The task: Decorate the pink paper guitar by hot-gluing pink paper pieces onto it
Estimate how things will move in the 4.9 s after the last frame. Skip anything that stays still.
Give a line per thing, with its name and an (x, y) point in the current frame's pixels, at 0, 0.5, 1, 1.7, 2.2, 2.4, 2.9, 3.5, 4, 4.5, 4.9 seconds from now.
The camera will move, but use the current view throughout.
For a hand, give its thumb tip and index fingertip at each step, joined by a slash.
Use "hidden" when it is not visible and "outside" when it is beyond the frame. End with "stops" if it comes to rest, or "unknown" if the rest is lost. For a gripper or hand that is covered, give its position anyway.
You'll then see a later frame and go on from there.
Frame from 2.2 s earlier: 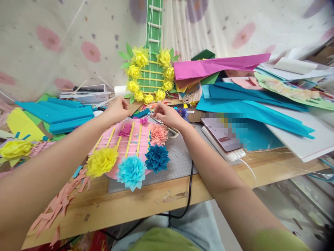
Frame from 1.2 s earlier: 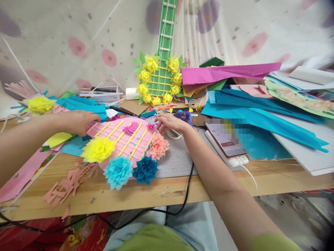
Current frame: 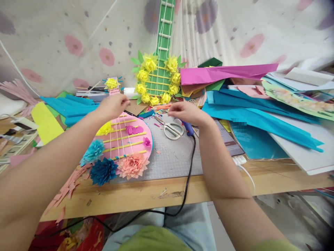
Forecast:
blue hot glue gun: (187, 125) (186, 116) (182, 116) (178, 115) (172, 121) (169, 124) (159, 135) (159, 135) (161, 134) (184, 115) (183, 117)
small magenta paper petal: hidden hidden hidden (124, 133) (122, 137) (126, 140) (131, 141) (131, 141) (132, 141) (124, 134) hidden
left hand: (128, 103)/(127, 106) (141, 129)/(141, 127) (141, 122)/(137, 120) (122, 133)/(114, 129) (121, 141)/(114, 133) (125, 142)/(120, 133) (130, 143)/(120, 136) (131, 143)/(122, 136) (133, 144)/(124, 136) (127, 136)/(119, 126) (138, 134)/(144, 120)
right hand: (168, 113)/(172, 117) (180, 117)/(186, 110) (178, 123)/(183, 120) (173, 119)/(175, 120) (165, 124)/(168, 130) (162, 131)/(164, 136) (154, 145)/(153, 138) (154, 145)/(152, 137) (155, 143)/(156, 138) (178, 118)/(181, 120) (179, 119)/(187, 115)

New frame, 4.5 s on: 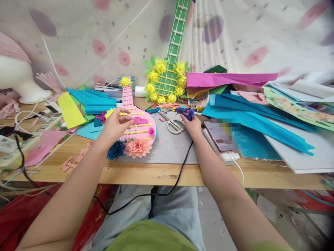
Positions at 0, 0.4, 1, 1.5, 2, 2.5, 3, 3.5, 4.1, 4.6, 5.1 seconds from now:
small magenta paper petal: (134, 120) hidden hidden hidden hidden (158, 130) (157, 130) (156, 132) (154, 131) stops
left hand: (137, 122)/(130, 113) (146, 121)/(151, 111) (155, 122)/(174, 108) (159, 120)/(184, 113) (157, 118)/(176, 109) (154, 134)/(156, 131) (152, 131)/(152, 131) (153, 132)/(153, 131) (149, 126)/(151, 122) (147, 122)/(148, 117) (149, 130)/(151, 123)
right hand: (181, 115)/(184, 117) (182, 116)/(189, 113) (160, 125)/(167, 116) (160, 127)/(164, 121) (160, 126)/(166, 121) (159, 129)/(166, 125) (157, 129)/(165, 126) (156, 131)/(162, 128) (158, 134)/(159, 128) stops

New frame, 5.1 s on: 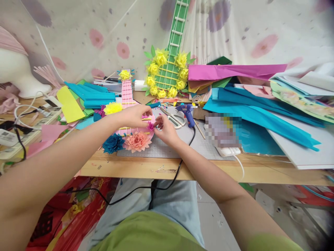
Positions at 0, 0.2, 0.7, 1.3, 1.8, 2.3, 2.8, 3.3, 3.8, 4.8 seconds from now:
left hand: (148, 125)/(151, 117) (151, 128)/(155, 121) (153, 123)/(155, 117) (142, 106)/(142, 99) (130, 113)/(129, 116) (135, 114)/(137, 114) (133, 113)/(132, 112) (133, 114)/(133, 112) (131, 113)/(133, 111) (132, 113)/(134, 109)
right hand: (155, 130)/(156, 122) (156, 129)/(157, 121) (155, 130)/(156, 122) (158, 123)/(163, 114) (205, 95)/(198, 99) (181, 108)/(187, 108) (179, 113)/(187, 111) (179, 113)/(187, 111) (179, 112)/(191, 107) (140, 113)/(134, 108)

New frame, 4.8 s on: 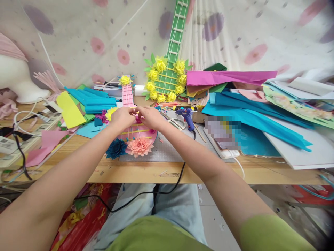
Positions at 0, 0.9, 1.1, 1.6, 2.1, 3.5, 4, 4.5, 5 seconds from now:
blue hot glue gun: (186, 114) (186, 114) (186, 114) (186, 114) (186, 114) (190, 107) (169, 123) (168, 123) (181, 112)
small magenta paper petal: (137, 115) (147, 118) (146, 119) (142, 120) (132, 122) (143, 123) stops
left hand: (134, 118)/(135, 114) (152, 122)/(147, 116) (148, 123)/(144, 117) (144, 124)/(137, 117) (135, 125)/(129, 119) (144, 128)/(141, 121) (146, 128)/(142, 121) stops
right hand: (141, 117)/(135, 113) (148, 119)/(151, 114) (147, 119)/(150, 114) (144, 116)/(146, 110) (148, 117)/(144, 112) (181, 111)/(181, 116) (164, 128)/(165, 128) (163, 128)/(164, 126) (174, 117)/(177, 118)

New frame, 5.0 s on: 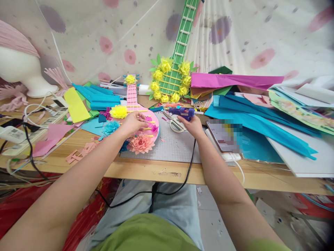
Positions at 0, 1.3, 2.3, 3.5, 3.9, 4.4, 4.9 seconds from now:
blue hot glue gun: (183, 113) (191, 116) stops
small magenta paper petal: (147, 122) (143, 121) (153, 130) (154, 130) stops
right hand: (177, 117)/(180, 118) (151, 134)/(150, 115) (157, 130)/(154, 120) (157, 130)/(153, 121) (157, 130)/(154, 121) (160, 124)/(156, 120) (169, 119)/(167, 118)

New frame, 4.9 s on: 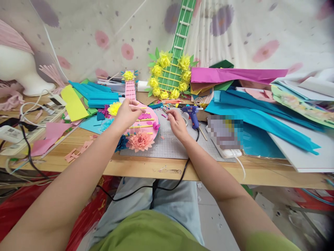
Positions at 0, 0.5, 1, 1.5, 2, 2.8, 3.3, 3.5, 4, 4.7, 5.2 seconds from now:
blue hot glue gun: (191, 112) (191, 112) (190, 111) (192, 108) (165, 120) (165, 120) (166, 119) (168, 117) (188, 109) (190, 112) (190, 112)
small magenta paper petal: hidden hidden hidden (138, 121) (141, 123) (140, 125) (141, 126) (142, 126) (143, 125) (149, 123) (156, 119)
left hand: (142, 114)/(137, 106) (144, 122)/(141, 116) (148, 123)/(146, 116) (138, 120)/(139, 120) (140, 125)/(134, 122) (139, 126)/(132, 123) (141, 128)/(134, 124) (142, 128)/(135, 124) (142, 127)/(138, 126) (146, 127)/(149, 125) (156, 131)/(157, 118)
right hand: (169, 115)/(166, 114) (205, 98)/(202, 100) (192, 105)/(195, 107) (187, 111)/(191, 112) (162, 126)/(165, 129) (162, 125)/(168, 129) (163, 125)/(168, 128) (165, 122)/(170, 127) (183, 112)/(188, 115) (185, 107)/(190, 100) (160, 119)/(161, 116)

